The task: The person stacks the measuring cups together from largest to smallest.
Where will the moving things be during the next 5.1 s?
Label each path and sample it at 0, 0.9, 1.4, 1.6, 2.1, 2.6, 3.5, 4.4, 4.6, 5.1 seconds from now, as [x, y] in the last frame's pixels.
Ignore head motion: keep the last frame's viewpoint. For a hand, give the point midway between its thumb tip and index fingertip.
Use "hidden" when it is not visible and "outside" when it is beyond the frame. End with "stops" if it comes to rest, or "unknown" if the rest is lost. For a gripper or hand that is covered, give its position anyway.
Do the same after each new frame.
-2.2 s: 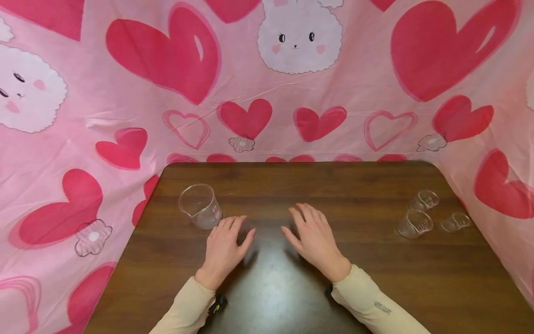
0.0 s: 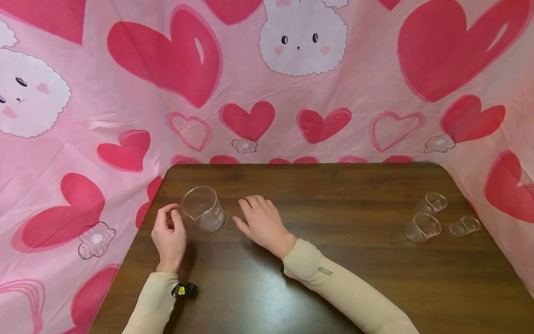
large clear measuring cup: [204, 209] [204, 209] [204, 208] [206, 208] [207, 207] [217, 208] [237, 210] [258, 213] [263, 214] [276, 216]
left hand: [172, 209] [182, 207] [185, 205] [186, 204] [189, 203] [198, 205] [216, 209] [240, 212] [246, 212] [260, 214]
right hand: [236, 211] [214, 213] [212, 212] [212, 211] [213, 210] [222, 209] [241, 210] [264, 214] [271, 214] [283, 216]

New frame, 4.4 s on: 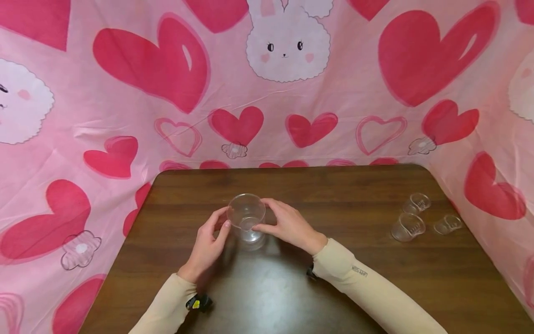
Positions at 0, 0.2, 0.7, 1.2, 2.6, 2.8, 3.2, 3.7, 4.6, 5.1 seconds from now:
large clear measuring cup: [248, 218] [253, 219] [266, 220] [277, 223] [292, 231] [292, 232] [292, 235] stops
left hand: [230, 217] [236, 218] [250, 218] [264, 223] [290, 228] [291, 231] [292, 235] stops
right hand: [254, 218] [261, 218] [274, 220] [285, 223] [302, 232] [302, 234] [302, 236] [304, 238] [335, 235] [356, 234]

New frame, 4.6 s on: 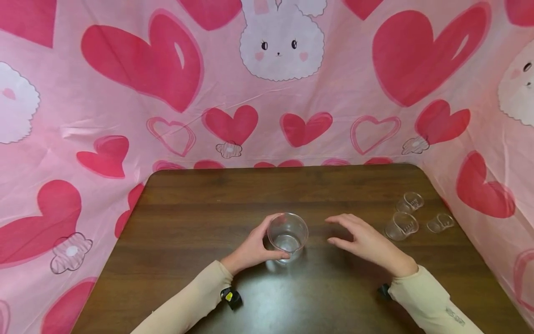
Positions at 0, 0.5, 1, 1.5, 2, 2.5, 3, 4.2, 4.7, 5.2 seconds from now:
medium clear measuring cup: [402, 226] [402, 226] [402, 226] [402, 226] [402, 226] [402, 226] [402, 225] [388, 232] [379, 235] [371, 232]
right hand: [329, 234] [350, 233] [365, 231] [389, 228] [403, 228] [406, 226] [406, 226] [396, 232] [386, 232] [377, 228]

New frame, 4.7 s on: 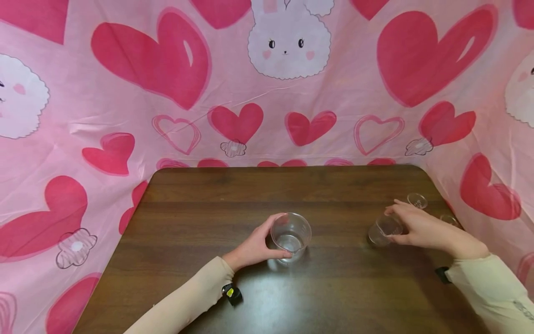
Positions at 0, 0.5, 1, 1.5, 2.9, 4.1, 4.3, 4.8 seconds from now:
medium clear measuring cup: [385, 231] [378, 228] [371, 222] [364, 220] [346, 217] [319, 215] [316, 214] [306, 217]
right hand: [390, 230] [382, 226] [374, 222] [366, 220] [349, 217] [322, 212] [319, 213] [309, 216]

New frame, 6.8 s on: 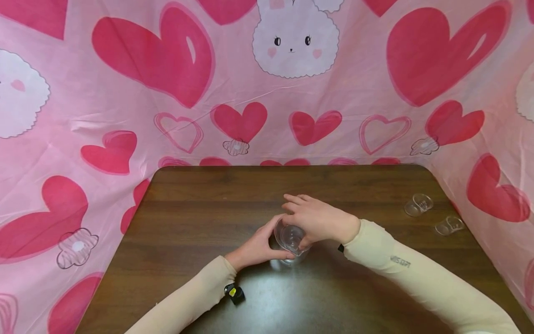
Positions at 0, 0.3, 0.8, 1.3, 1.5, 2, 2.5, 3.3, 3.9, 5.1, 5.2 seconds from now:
right hand: [294, 240] [293, 240] [294, 240] [294, 240] [294, 240] [296, 235] [303, 231] [321, 226] [337, 227] [375, 221] [380, 220]

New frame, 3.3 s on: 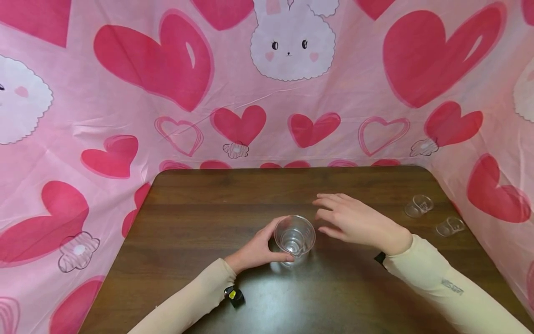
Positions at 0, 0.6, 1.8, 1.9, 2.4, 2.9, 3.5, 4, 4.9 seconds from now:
right hand: [320, 227] [336, 228] [374, 222] [379, 221] [392, 218] [412, 216] [421, 212] [429, 206] [430, 210]

